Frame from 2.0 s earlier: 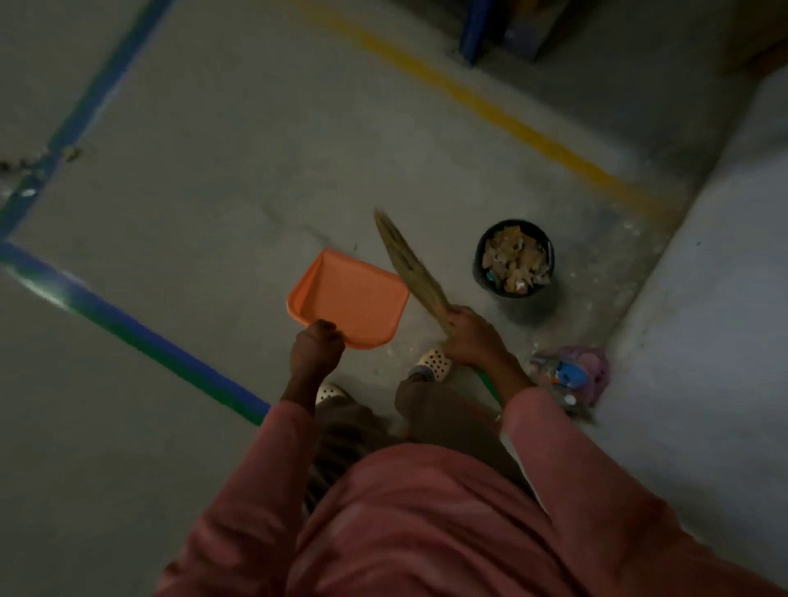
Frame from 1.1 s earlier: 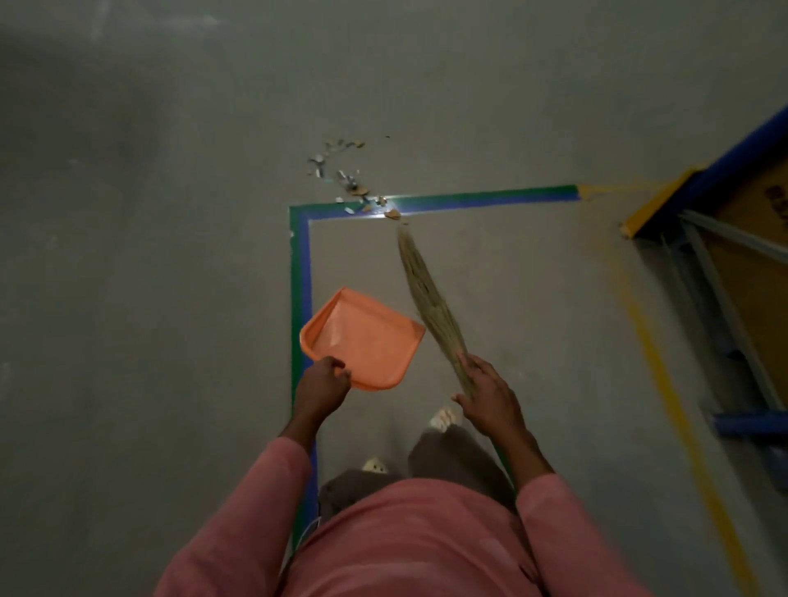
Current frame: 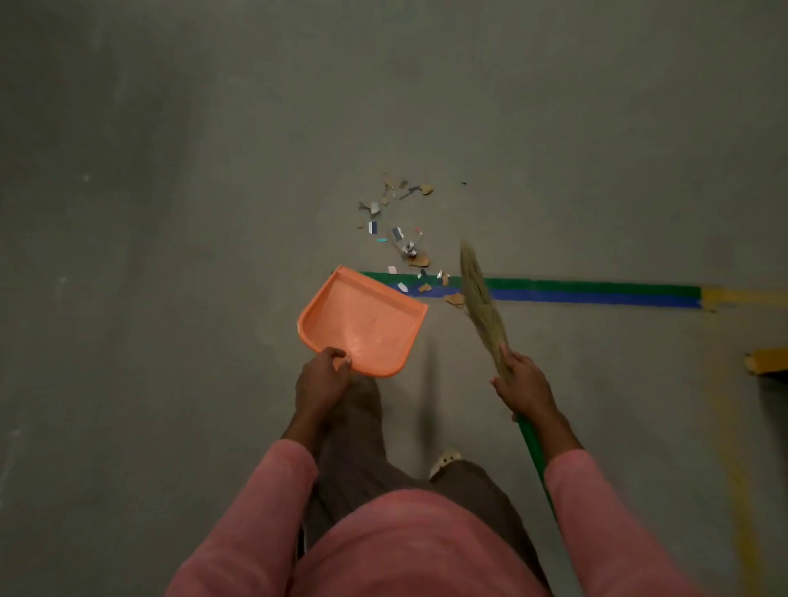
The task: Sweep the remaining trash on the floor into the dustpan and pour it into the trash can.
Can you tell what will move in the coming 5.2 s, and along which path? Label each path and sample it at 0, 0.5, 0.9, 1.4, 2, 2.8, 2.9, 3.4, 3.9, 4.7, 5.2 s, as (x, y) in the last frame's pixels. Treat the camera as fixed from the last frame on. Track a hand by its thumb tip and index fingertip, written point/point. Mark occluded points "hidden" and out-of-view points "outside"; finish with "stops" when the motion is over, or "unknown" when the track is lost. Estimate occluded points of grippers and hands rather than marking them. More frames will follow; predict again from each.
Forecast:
orange plastic dustpan: (363, 321) (371, 285) (356, 294) (347, 287) (325, 281) (343, 260) (354, 259) (401, 258) (413, 262) (384, 285) (384, 295)
grass broom with green handle: (502, 359) (477, 340) (415, 317) (410, 332) (385, 277) (447, 212) (467, 204) (455, 203) (418, 176) (372, 197) (416, 199)
pile of cardboard and paper scraps: (404, 236) (404, 236) (391, 224) (371, 211) (361, 204) (375, 205) (375, 205) (383, 201) (378, 211) (375, 222) (375, 224)
left hand: (349, 361)/(343, 355) (356, 308)/(353, 306) (343, 314)/(341, 312) (336, 310)/(334, 309) (321, 307)/(319, 304) (340, 286)/(338, 283) (351, 284)/(349, 281) (412, 279)/(408, 278) (427, 282)/(422, 279) (399, 301)/(395, 302) (396, 315)/(391, 314)
right hand: (492, 382)/(501, 344) (468, 337)/(478, 330) (405, 314)/(412, 303) (401, 336)/(408, 325) (381, 283)/(386, 259) (444, 221)/(444, 200) (463, 210)/(464, 191) (464, 214)/(451, 199) (426, 192)/(410, 172) (394, 211)/(374, 200) (436, 217)/(416, 198)

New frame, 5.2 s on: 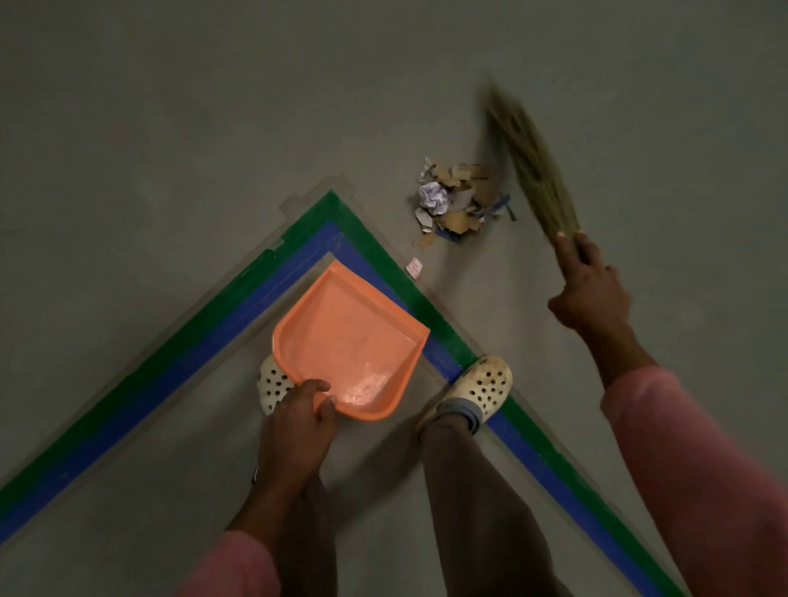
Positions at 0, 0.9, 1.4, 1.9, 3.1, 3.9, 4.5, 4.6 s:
orange plastic dustpan: (350, 341) (370, 271) (355, 279) (317, 275) (295, 286) (268, 296) (258, 284) (259, 282)
grass broom with green handle: (564, 240) (525, 275) (455, 313) (450, 238) (434, 315) (404, 306) (398, 304) (393, 304)
pile of cardboard and paper scraps: (456, 203) (415, 209) (381, 240) (353, 234) (302, 287) (277, 295) (269, 282) (268, 281)
left hand: (330, 402)/(328, 386) (349, 316)/(345, 310) (335, 323)/(333, 317) (290, 323)/(290, 316) (261, 336)/(264, 324) (240, 351)/(240, 339) (218, 333)/(221, 315) (214, 325)/(216, 309)
right hand: (558, 304)/(564, 237) (521, 317)/(523, 264) (470, 367)/(456, 315) (458, 291)/(446, 235) (440, 368)/(433, 315) (420, 355)/(404, 304) (407, 356)/(398, 303) (397, 356)/(393, 303)

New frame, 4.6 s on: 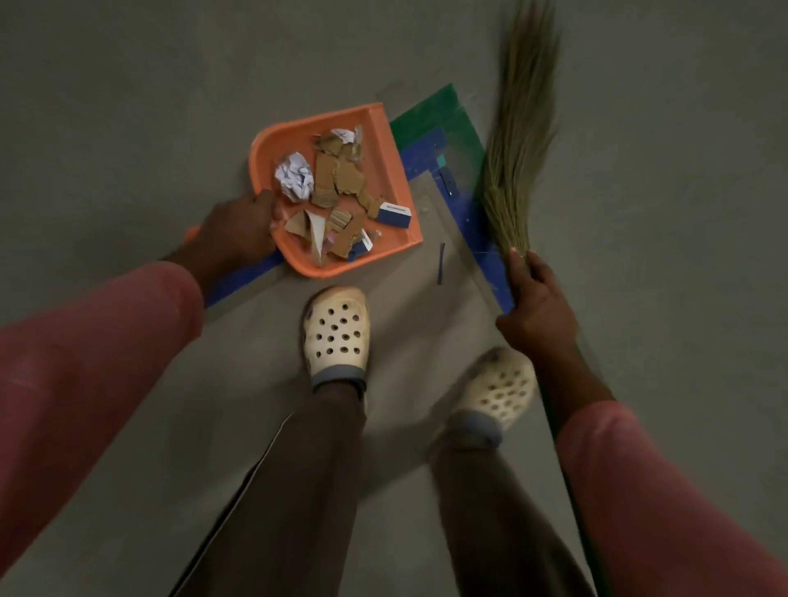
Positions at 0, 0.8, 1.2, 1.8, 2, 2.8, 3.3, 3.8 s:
orange plastic dustpan: (335, 191) (309, 245) (305, 253) (301, 261) (307, 282) hidden hidden hidden
grass broom with green handle: (515, 250) (518, 352) (420, 343) (394, 349) (454, 416) hidden hidden hidden
pile of cardboard and paper scraps: (337, 197) (309, 240) (309, 247) (299, 256) (321, 266) outside outside hidden
left hand: (269, 234)/(273, 215) (246, 289)/(249, 271) (252, 301)/(256, 284) (264, 314)/(264, 298) (268, 365)/(262, 342) unknown
right hand: (505, 320)/(513, 249) (516, 416)/(518, 347) (429, 401)/(429, 333) (428, 415)/(398, 345) (483, 511)/(471, 421) unknown

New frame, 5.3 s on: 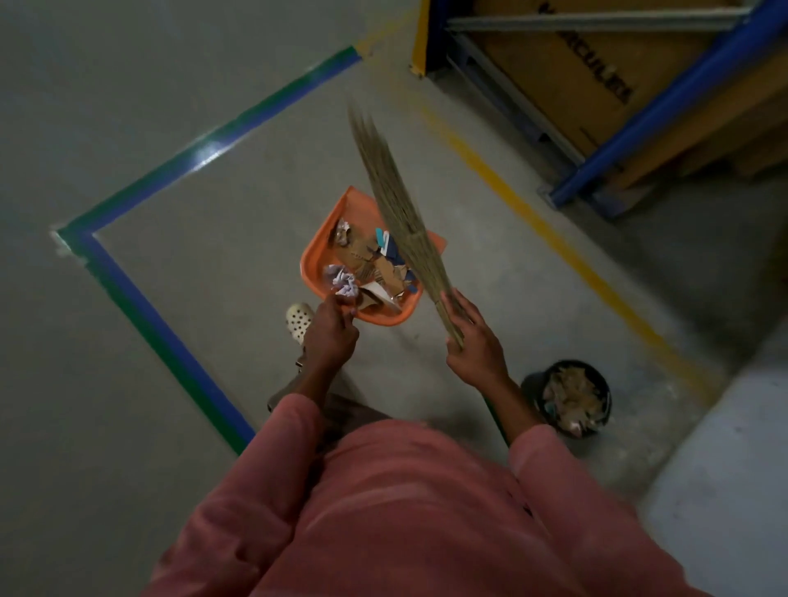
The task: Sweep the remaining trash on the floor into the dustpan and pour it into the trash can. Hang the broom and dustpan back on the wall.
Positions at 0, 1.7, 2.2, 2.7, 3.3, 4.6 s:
orange plastic dustpan: (369, 259) hidden hidden (669, 380) (670, 331) outside
grass broom with green handle: (440, 295) (624, 509) (643, 490) (666, 467) (590, 387) (748, 366)
pile of cardboard and paper scraps: (367, 266) (593, 395) stops
right hand: (451, 345)/(444, 290) (624, 508)/(633, 484) unknown

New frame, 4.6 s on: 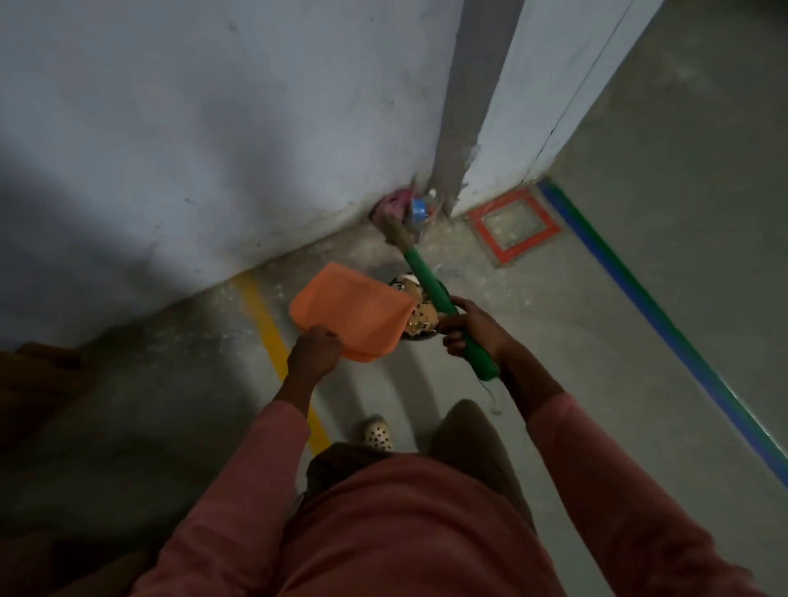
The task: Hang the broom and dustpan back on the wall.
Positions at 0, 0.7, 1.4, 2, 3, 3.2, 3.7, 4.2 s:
orange plastic dustpan: (352, 311) (315, 158) outside outside outside outside outside outside
grass broom with green handle: (425, 276) (428, 185) outside outside outside outside stops
left hand: (338, 344)/(335, 340) (309, 186)/(306, 176) outside outside outside outside outside outside
right hand: (444, 316)/(436, 311) (401, 87)/(427, 99) outside outside outside outside outside outside

